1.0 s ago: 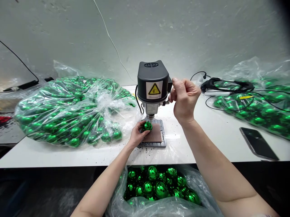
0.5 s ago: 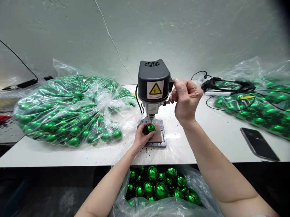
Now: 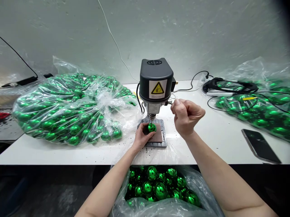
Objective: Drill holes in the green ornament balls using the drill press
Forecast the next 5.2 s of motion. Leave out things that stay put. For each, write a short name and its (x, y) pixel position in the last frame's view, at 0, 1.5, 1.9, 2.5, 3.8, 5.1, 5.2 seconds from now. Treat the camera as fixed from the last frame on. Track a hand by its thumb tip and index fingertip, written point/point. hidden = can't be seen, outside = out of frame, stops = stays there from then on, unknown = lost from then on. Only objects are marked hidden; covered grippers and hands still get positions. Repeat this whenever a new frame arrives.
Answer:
green ornament ball: hidden hidden hidden (141, 130) (151, 128) stops
drill press lever with red knob: (176, 105) (177, 91) (177, 90) (179, 95) (180, 96) (176, 103) (177, 100)
left hand: (155, 132)/(149, 125) (125, 113)/(124, 111) unknown
right hand: (176, 102)/(183, 118) (176, 80)/(181, 98) (176, 80)/(180, 99) (178, 80)/(182, 99) (178, 83)/(183, 102) (177, 96)/(182, 114) (177, 91)/(182, 109)

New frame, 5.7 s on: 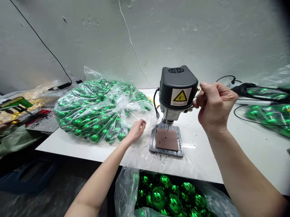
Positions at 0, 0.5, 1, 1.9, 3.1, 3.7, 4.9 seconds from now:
green ornament ball: hidden hidden (149, 127) (163, 130) (167, 133) (168, 133) (165, 140)
drill press lever with red knob: (201, 99) (201, 97) (203, 100) (206, 101) (204, 106) (199, 110) (202, 101)
left hand: (145, 124)/(147, 125) (136, 115)/(134, 113) (146, 123)/(149, 121) (166, 135)/(162, 126) (171, 139)/(165, 131) (171, 139)/(165, 130) (169, 148)/(164, 138)
right hand: (200, 83)/(206, 102) (200, 83)/(203, 101) (202, 83)/(206, 101) (202, 85)/(208, 105) (204, 94)/(208, 112) (202, 105)/(209, 123) (201, 87)/(206, 104)

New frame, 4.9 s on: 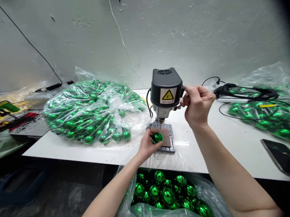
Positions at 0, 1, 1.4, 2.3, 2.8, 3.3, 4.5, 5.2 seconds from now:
green ornament ball: hidden hidden (140, 125) (149, 128) (156, 131) (154, 130) (159, 132) (159, 132)
drill press lever with red knob: (187, 99) (185, 99) (186, 100) (189, 100) (189, 101) (188, 97) (185, 109) (182, 114)
left hand: (162, 145)/(157, 136) (131, 116)/(129, 113) (139, 122)/(140, 118) (150, 128)/(150, 126) (161, 135)/(156, 127) (158, 133)/(153, 126) (163, 136)/(159, 126) (164, 136)/(156, 129)
right hand: (185, 87)/(190, 102) (185, 88)/(190, 104) (187, 89)/(191, 105) (188, 89)/(192, 106) (188, 90)/(192, 106) (188, 78)/(193, 96) (185, 104)/(193, 120) (178, 120)/(190, 132)

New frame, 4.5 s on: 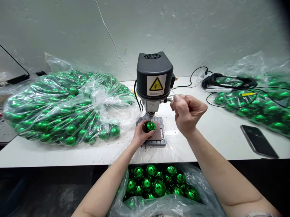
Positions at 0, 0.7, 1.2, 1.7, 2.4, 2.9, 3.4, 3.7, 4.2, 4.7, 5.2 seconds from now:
green ornament ball: (150, 127) (150, 127) (154, 157) hidden hidden hidden hidden hidden hidden hidden hidden
green ornament ball: hidden hidden hidden hidden (114, 123) (112, 111) (138, 127) (147, 127) (148, 126) (148, 125) (151, 126)
drill press lever with red knob: (175, 101) (173, 107) (177, 92) (176, 93) (176, 93) (176, 93) (179, 93) (179, 93) (180, 92) (177, 85) (177, 84)
left hand: (154, 131)/(150, 121) (154, 130)/(147, 124) (158, 165)/(153, 150) unknown
right hand: (176, 96)/(185, 113) (169, 115)/(181, 127) (175, 76)/(181, 95) (176, 80)/(182, 97) (177, 80)/(183, 98) (178, 78)/(182, 99) (179, 78)/(183, 98) (179, 78)/(182, 98) (179, 78)/(183, 98) (176, 62)/(182, 81) (176, 56)/(181, 76)

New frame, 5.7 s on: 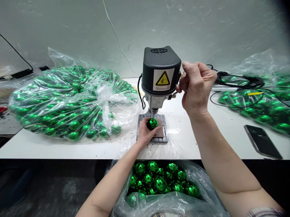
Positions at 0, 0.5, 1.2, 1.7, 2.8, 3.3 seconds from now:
drill press lever with red knob: (184, 83) (183, 84) (184, 93) (184, 92) (183, 90) (179, 103)
right hand: (184, 60)/(190, 81) (184, 63)/(191, 83) (183, 81)/(190, 101) (183, 80)/(190, 100) (183, 78)/(189, 98) (179, 104)/(187, 118)

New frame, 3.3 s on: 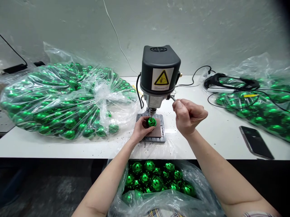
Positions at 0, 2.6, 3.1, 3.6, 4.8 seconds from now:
green ornament ball: (152, 122) hidden (146, 140) (121, 107) (121, 107)
drill press lever with red knob: (178, 103) (184, 76) stops
open clear plastic bag of green balls: (158, 183) (158, 183) (158, 183) (153, 197) (172, 200)

